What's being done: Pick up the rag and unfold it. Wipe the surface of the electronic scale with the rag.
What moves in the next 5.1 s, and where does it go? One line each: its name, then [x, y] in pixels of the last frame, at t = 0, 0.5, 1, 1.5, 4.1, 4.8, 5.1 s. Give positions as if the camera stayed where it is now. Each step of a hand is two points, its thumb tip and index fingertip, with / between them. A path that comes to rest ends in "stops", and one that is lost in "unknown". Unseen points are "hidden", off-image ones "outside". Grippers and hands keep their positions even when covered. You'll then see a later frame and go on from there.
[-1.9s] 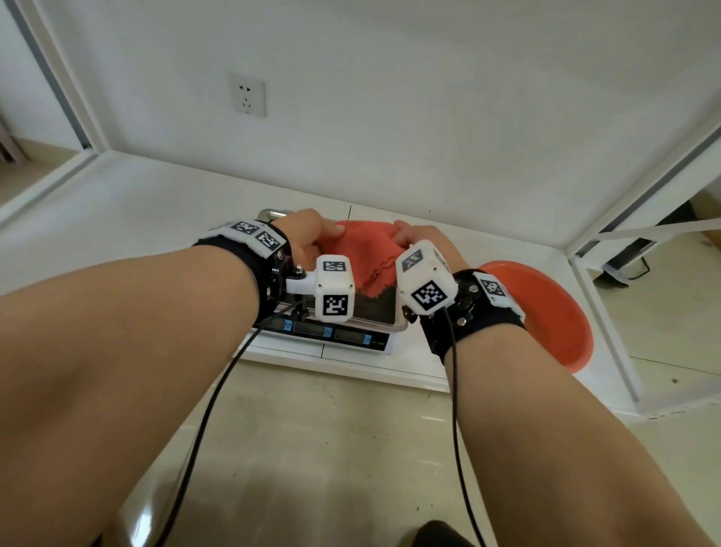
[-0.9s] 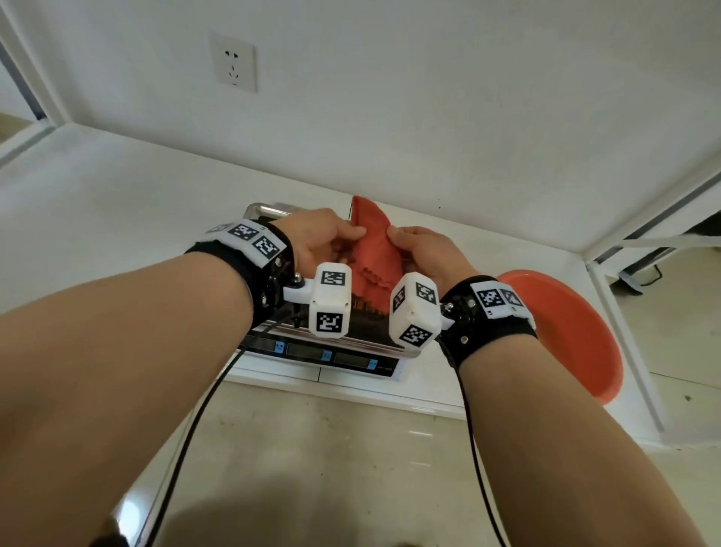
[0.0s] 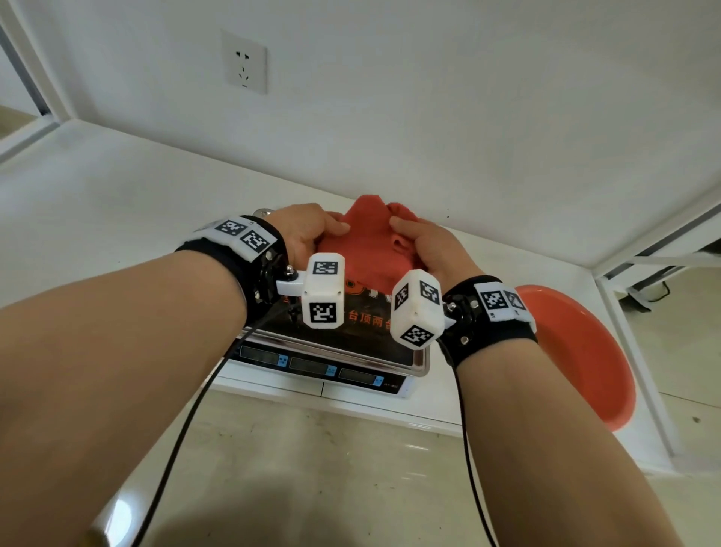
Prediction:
red rag: [370, 241] [369, 232] [371, 223] [418, 227] [333, 252] [322, 244] [298, 245]
left hand: [349, 234]/[354, 228] [358, 210]/[361, 229] [351, 186]/[374, 207] [345, 208]/[361, 203] [238, 223]/[252, 225] [233, 239]/[240, 225] [224, 247]/[232, 227]
right hand: [386, 224]/[384, 213] [392, 207]/[382, 209] [362, 227]/[375, 197] [410, 222]/[397, 213] [336, 239]/[324, 240] [328, 232]/[329, 225] [297, 227]/[290, 227]

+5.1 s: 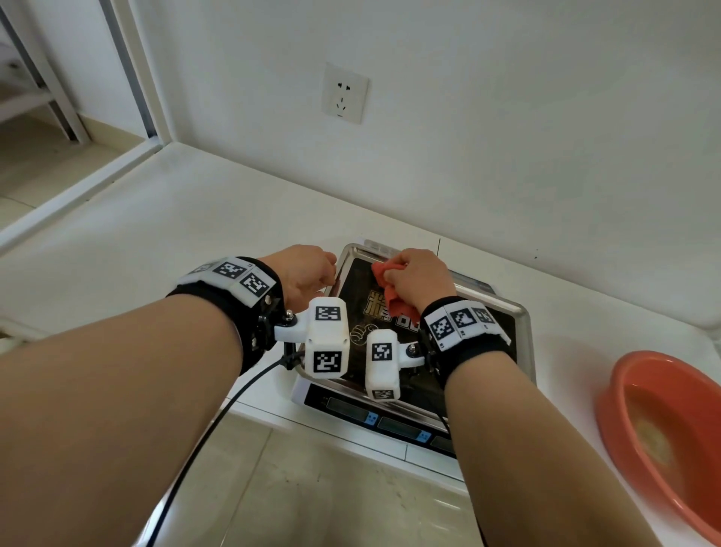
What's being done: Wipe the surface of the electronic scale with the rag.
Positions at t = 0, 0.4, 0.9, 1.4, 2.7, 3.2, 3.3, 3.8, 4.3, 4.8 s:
red rag: [393, 289] [384, 284] [365, 274] [391, 275] [379, 280] [412, 289] [411, 292] [403, 286] [386, 294] [432, 307]
right hand: [394, 270]/[386, 269] [387, 266]/[374, 266] [366, 253]/[359, 261] [400, 255]/[400, 253] [374, 272]/[371, 266] [417, 278]/[416, 263] [414, 277]/[411, 269] [403, 267]/[402, 267] [383, 279]/[381, 281] [423, 287]/[420, 289]

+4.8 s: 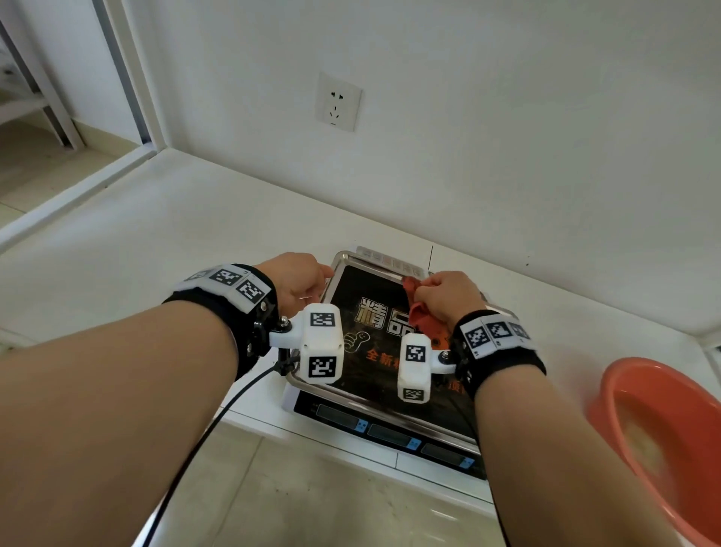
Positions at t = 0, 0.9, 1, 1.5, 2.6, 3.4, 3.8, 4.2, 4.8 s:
red rag: [422, 314] [395, 304] [395, 304] [384, 307] [442, 314] [435, 312] [418, 293] [436, 287] [472, 293]
left hand: [307, 296]/[335, 283] [325, 283]/[329, 277] [321, 284]/[330, 275] [313, 288]/[331, 275] [362, 263]/[376, 272] [367, 271]/[379, 272] [369, 269]/[381, 271] [395, 294]/[401, 279] [397, 287]/[408, 266]
right hand: [414, 293]/[411, 295] [388, 291]/[378, 281] [391, 289]/[376, 282] [382, 291]/[364, 286] [435, 307]/[426, 301] [442, 289]/[436, 289] [414, 288]/[410, 282] [436, 277]/[424, 275] [472, 293]/[476, 274]

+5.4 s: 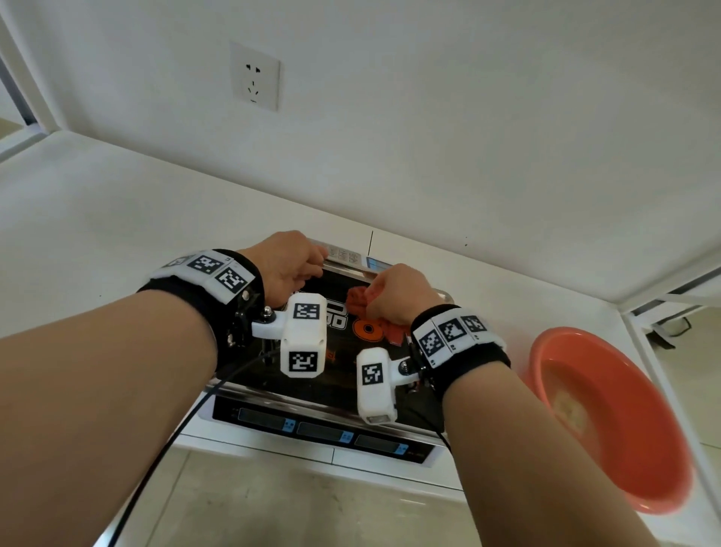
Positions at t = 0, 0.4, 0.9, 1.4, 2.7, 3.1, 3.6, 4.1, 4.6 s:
red rag: [372, 309] [407, 307] [417, 304] [427, 304] [440, 326] [448, 327] [448, 335] [433, 358] [416, 349]
left hand: [316, 264]/[336, 257] [319, 260]/[331, 256] [332, 262]/[347, 257] [361, 255]/[371, 265] [360, 239]/[365, 275] [359, 239]/[364, 276] [362, 241]/[366, 276] [366, 242]/[367, 280] [360, 238]/[363, 276]
right hand: [366, 305]/[367, 300] [398, 295]/[400, 300] [411, 298]/[406, 293] [419, 290]/[407, 290] [438, 314]/[419, 313] [444, 316]/[432, 309] [446, 320]/[439, 323] [420, 341]/[431, 346] [403, 325]/[408, 330]

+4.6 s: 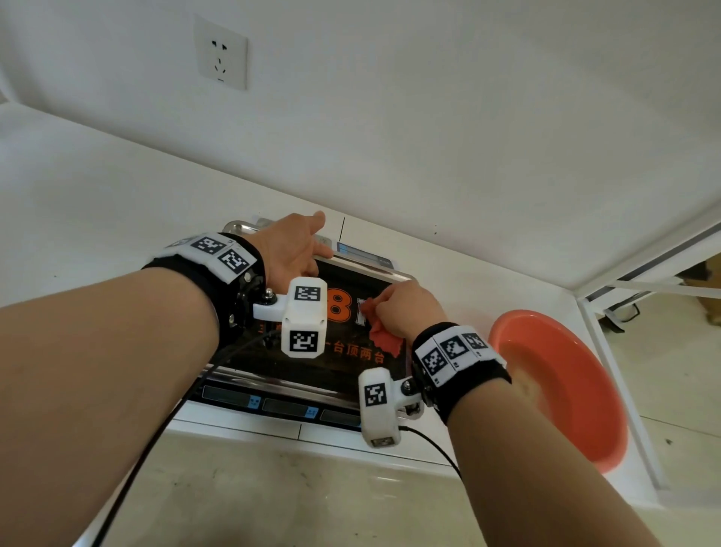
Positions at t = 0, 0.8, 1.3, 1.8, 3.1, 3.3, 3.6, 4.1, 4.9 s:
red rag: [381, 328] [399, 316] [411, 319] [406, 328] [400, 321] [370, 329] [389, 316] [359, 313] [379, 306]
left hand: [325, 219]/[330, 257] [322, 265]/[339, 264] [304, 285]/[312, 277] [300, 282]/[307, 275] [262, 263]/[276, 258] [257, 270]/[259, 269] [252, 263]/[265, 261] [242, 270]/[256, 265] [233, 270]/[249, 256]
right hand: [368, 306]/[374, 311] [390, 299]/[385, 303] [401, 304]/[400, 308] [404, 310]/[405, 316] [388, 301]/[396, 310] [363, 301]/[368, 313] [376, 295]/[385, 300] [352, 295]/[351, 297] [375, 287]/[376, 289]

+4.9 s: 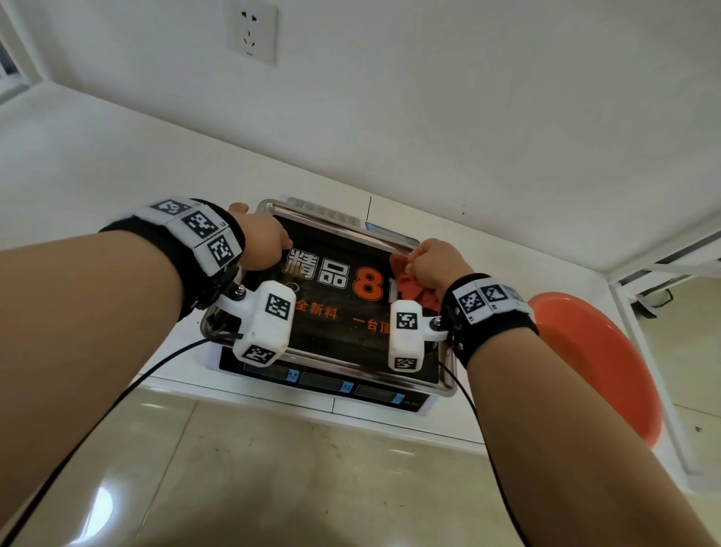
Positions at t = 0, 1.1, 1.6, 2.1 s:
red rag: [411, 285] [430, 304] [406, 297] [362, 289]
left hand: [271, 247]/[284, 234] [276, 252]/[285, 246] [275, 251]/[282, 257] [277, 252]/[282, 249]
right hand: [408, 266]/[409, 269] [416, 295]/[421, 302] [401, 289]/[395, 286] [351, 273]/[347, 273]

